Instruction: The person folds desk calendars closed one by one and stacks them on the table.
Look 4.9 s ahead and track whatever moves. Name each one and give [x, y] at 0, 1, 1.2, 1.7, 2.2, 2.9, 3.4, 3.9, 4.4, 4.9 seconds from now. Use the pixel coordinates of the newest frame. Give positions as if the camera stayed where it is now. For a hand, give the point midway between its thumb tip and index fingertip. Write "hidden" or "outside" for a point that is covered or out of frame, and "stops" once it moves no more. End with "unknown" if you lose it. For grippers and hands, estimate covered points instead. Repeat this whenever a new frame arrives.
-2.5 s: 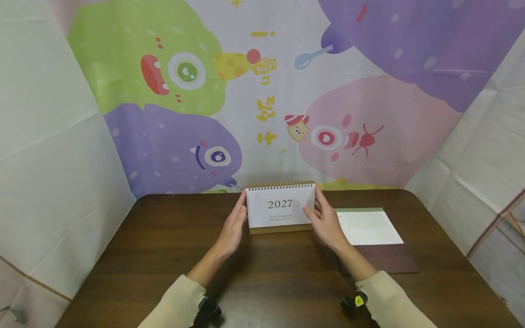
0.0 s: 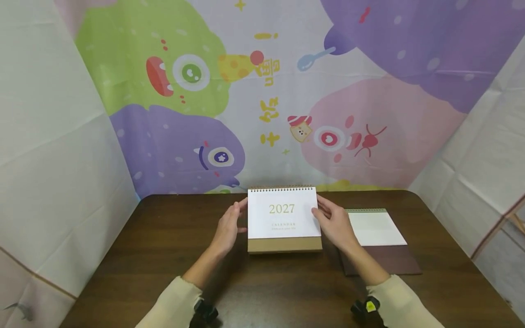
white 2027 desk calendar with tan base: [283, 220] [286, 233] [286, 236] [287, 239] [287, 240] [286, 241] [284, 242] [285, 244] stops
left hand: [243, 198] [248, 211] [250, 214] [251, 220] [253, 223] [266, 215] [276, 230] [274, 236] [274, 238] unknown
right hand: [309, 199] [305, 211] [304, 214] [304, 220] [302, 218] [288, 216] [280, 226] [280, 234] [280, 238] [278, 239]

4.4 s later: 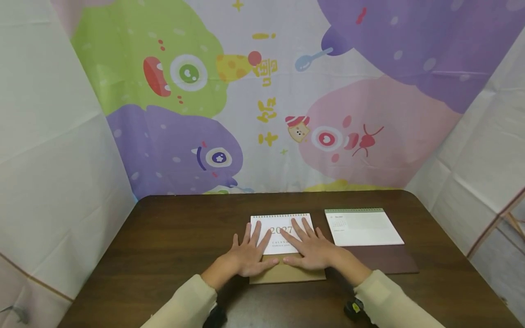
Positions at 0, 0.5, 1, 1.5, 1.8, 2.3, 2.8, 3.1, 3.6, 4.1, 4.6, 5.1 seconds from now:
white 2027 desk calendar with tan base: [284, 246] [285, 247] [284, 246] [283, 246] [284, 246] [284, 245] [284, 245] [284, 241] [284, 240] [286, 237] [296, 233] [310, 230]
right hand: [278, 238] [276, 240] [275, 239] [282, 231] [293, 222] [297, 225] [297, 222] [297, 222] [296, 223] [297, 221] [306, 218] [317, 218]

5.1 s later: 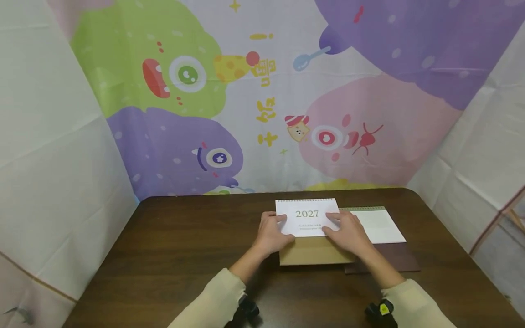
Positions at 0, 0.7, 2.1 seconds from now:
white 2027 desk calendar with tan base: [311, 230] [338, 228] [366, 234]
left hand: [285, 223] [311, 222] [345, 224]
right hand: [318, 217] [342, 214] [371, 213]

